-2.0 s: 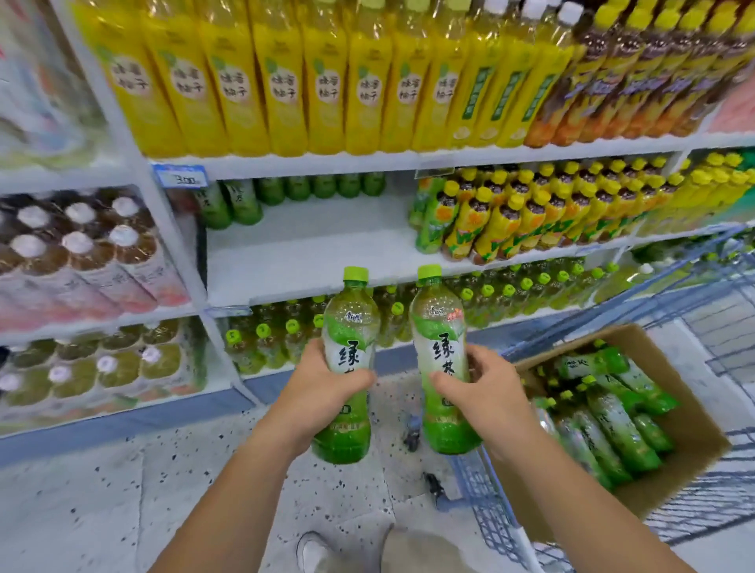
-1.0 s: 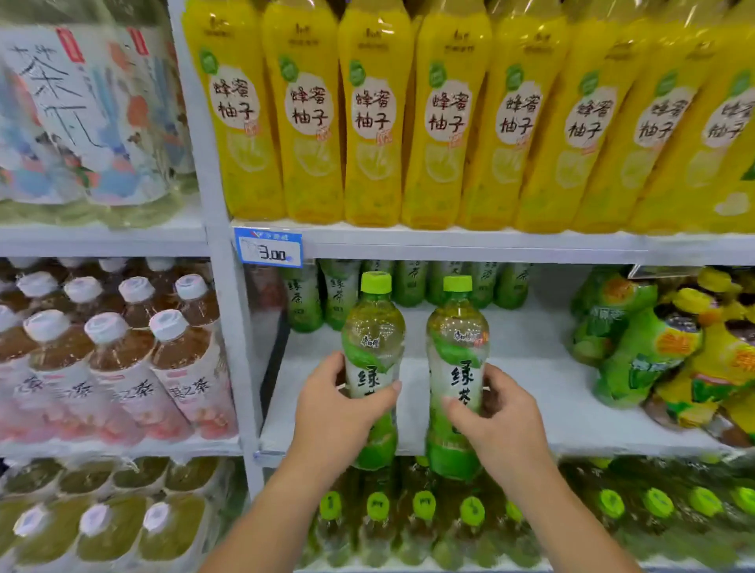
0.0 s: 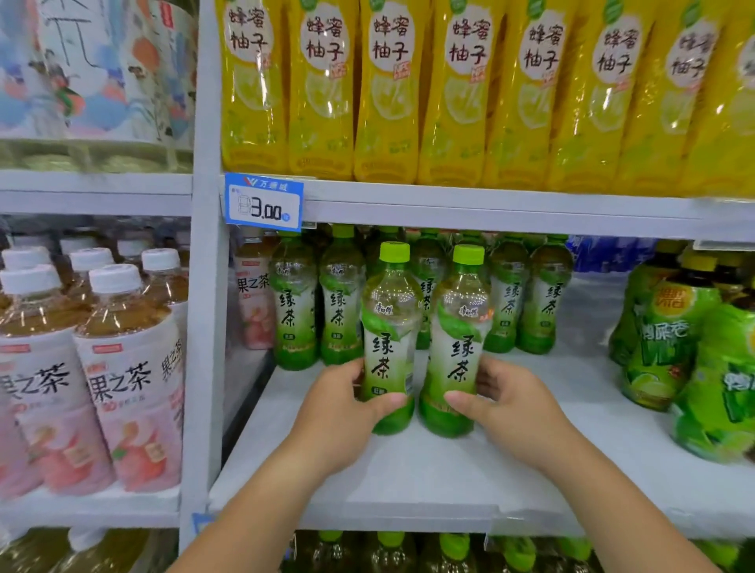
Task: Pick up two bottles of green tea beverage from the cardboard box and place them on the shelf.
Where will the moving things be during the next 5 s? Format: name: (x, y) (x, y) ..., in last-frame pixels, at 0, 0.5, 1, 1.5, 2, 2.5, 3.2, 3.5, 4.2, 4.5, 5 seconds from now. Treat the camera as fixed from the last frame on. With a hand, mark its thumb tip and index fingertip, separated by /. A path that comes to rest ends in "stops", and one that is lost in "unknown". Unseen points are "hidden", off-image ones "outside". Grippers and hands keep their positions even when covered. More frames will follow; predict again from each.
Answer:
green tea bottle: (388, 338) (390, 313) (387, 305) (387, 303) (388, 302) (390, 302) (390, 303) (397, 304) stops
green tea bottle: (457, 341) (445, 315) (441, 311) (435, 306) (434, 305) (434, 304) (436, 304) (447, 310) stops
left hand: (404, 394)/(399, 370) (403, 355)/(387, 350) (400, 348)/(383, 348) (391, 342)/(380, 344) (391, 344)/(374, 362) (391, 343)/(372, 348) (393, 354)/(371, 341) (405, 362)/(380, 344) (553, 333)/(493, 352) unknown
right hand: (444, 397)/(444, 366) (434, 358)/(436, 337) (434, 356)/(439, 335) (430, 346)/(435, 327) (431, 342)/(437, 324) (430, 348)/(435, 334) (442, 343)/(455, 331) (455, 357)/(459, 342) (716, 367)/(657, 378) unknown

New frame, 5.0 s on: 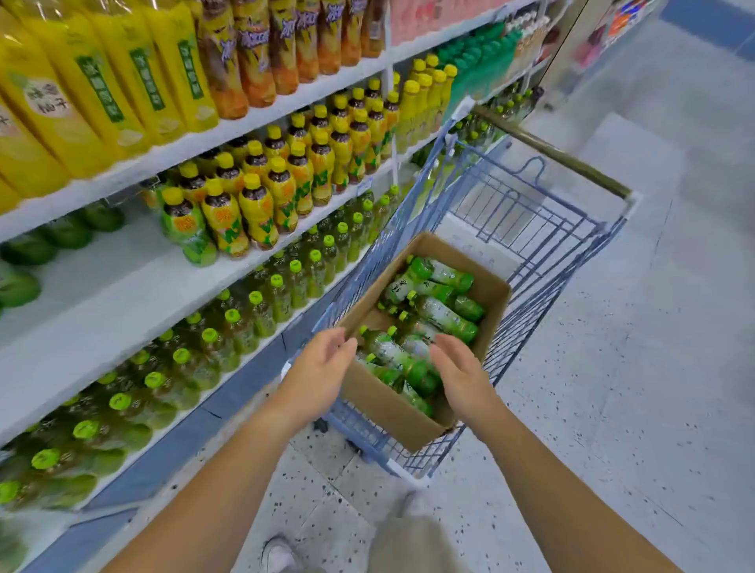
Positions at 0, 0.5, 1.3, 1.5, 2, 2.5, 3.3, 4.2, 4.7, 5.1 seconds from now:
green tea bottle: hidden (415, 337) (397, 353) (397, 352) (402, 337) (399, 332) (165, 417) (51, 323) (61, 307) (51, 286)
green tea bottle: (442, 317) (442, 317) (442, 313) (444, 312) (443, 312) (433, 315) (233, 374) (118, 281) (109, 280) (94, 258)
left hand: (357, 335)/(351, 324) (424, 323)/(404, 328) (399, 339)/(373, 353) (402, 338)/(375, 354) (407, 329)/(386, 331) (394, 313)/(400, 317) (198, 410)/(173, 384) (83, 318)/(59, 306) (91, 300)/(51, 285) (79, 287)/(62, 279)
right hand: (434, 346)/(435, 332) (473, 311)/(471, 304) (448, 327)/(455, 324) (448, 326)/(458, 322) (443, 321)/(448, 319) (431, 324)/(429, 325) (239, 389)/(240, 381) (123, 291)/(119, 277) (107, 285)/(98, 272) (95, 266)/(91, 250)

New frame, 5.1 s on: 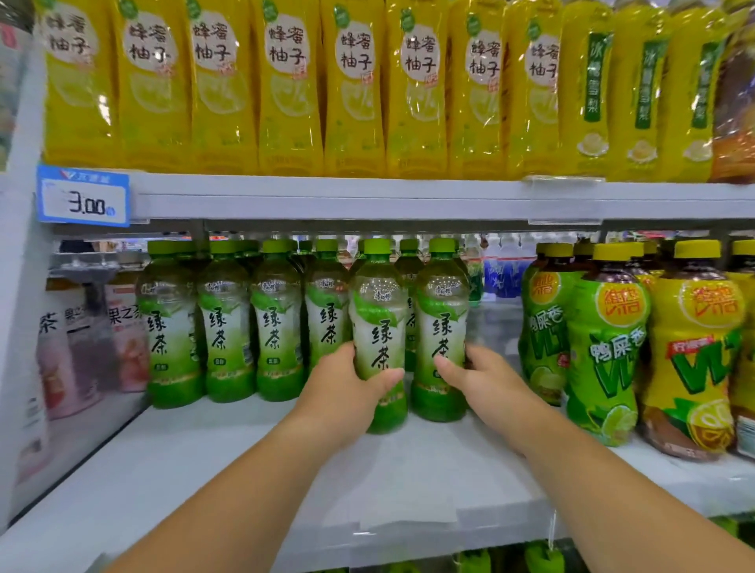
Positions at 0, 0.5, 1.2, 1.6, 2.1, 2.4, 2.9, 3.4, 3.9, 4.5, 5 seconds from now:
green tea bottle: (379, 334) (376, 318) (376, 315) (376, 315) (374, 314) (374, 314) (379, 320) stops
green tea bottle: (441, 330) (429, 318) (423, 314) (421, 313) (419, 313) (420, 313) (425, 321) stops
left hand: (399, 367)/(386, 350) (391, 348)/(364, 356) (391, 357)/(363, 371) (388, 356)/(363, 370) (384, 357)/(362, 372) (386, 357)/(362, 370) (378, 370)/(366, 363) (401, 367)/(362, 390) unknown
right hand: (429, 355)/(431, 342) (424, 345)/(428, 343) (421, 360)/(422, 349) (421, 359)/(421, 350) (420, 357)/(419, 349) (420, 355)/(420, 344) (437, 351)/(443, 354) (537, 404)/(529, 427) unknown

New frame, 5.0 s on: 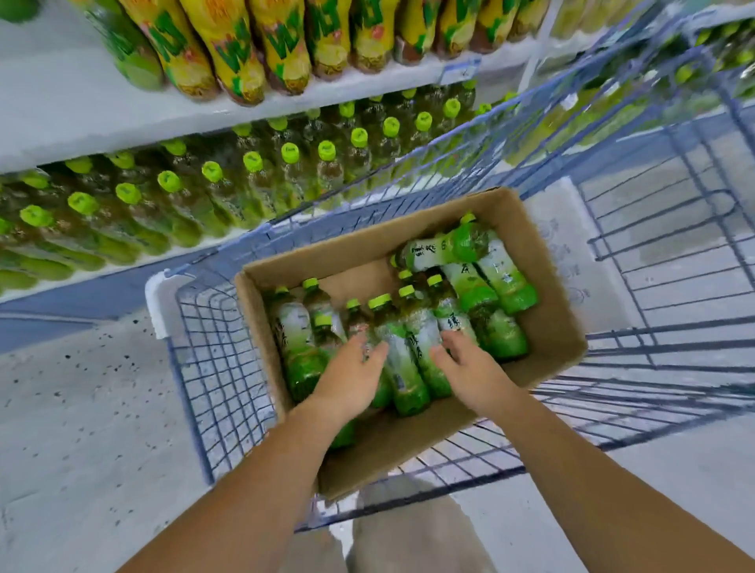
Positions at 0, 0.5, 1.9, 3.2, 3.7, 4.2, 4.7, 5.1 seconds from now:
green tea bottle: (398, 354) (398, 353) (258, 510) outside outside outside outside outside
green tea bottle: (426, 341) (425, 339) (448, 418) outside outside outside outside outside
left hand: (385, 335)/(366, 328) (404, 344)/(378, 333) (234, 457)/(296, 417) outside outside outside outside outside
right hand: (429, 343)/(439, 328) (425, 344)/(438, 339) (428, 402)/(406, 392) outside outside (28, 65)/(27, 34) (48, 4)/outside outside

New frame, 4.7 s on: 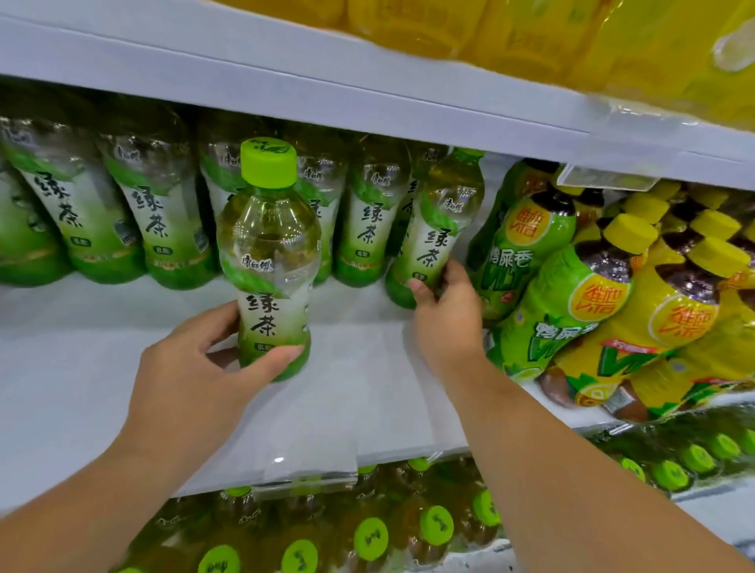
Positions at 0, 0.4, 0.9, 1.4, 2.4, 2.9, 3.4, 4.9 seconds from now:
green tea bottle: (272, 260) (273, 256) (283, 252) (188, 269) outside outside outside outside
left hand: (297, 355)/(281, 308) (301, 361)/(278, 304) (303, 358)/(279, 303) (208, 372)/(185, 321) outside outside outside unknown
right hand: (413, 279)/(423, 263) (412, 260)/(421, 242) (403, 281)/(417, 256) (212, 360)/(178, 311) outside outside (124, 381)/(152, 349) unknown

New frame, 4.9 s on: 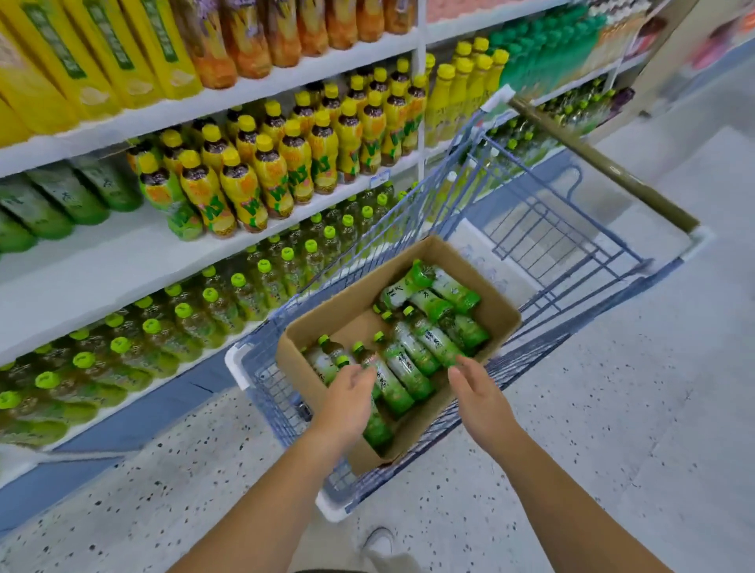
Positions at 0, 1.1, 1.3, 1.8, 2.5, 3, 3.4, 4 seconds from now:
green tea bottle: (434, 338) (437, 334) (436, 336) (418, 349) (405, 330) (357, 327) (110, 410) outside
green tea bottle: (451, 287) (446, 283) (445, 285) (448, 298) (459, 303) (434, 295) (264, 336) outside
left hand: (373, 361)/(365, 360) (451, 340)/(445, 344) (451, 340)/(443, 345) (431, 360)/(409, 357) (424, 343)/(410, 339) (374, 328)/(360, 321) (172, 386)/(156, 381) outside
right hand: (452, 367)/(457, 353) (448, 294)/(462, 291) (444, 297)/(457, 297) (446, 301)/(443, 307) (456, 320)/(452, 316) (412, 306)/(412, 294) (252, 350)/(261, 325) outside

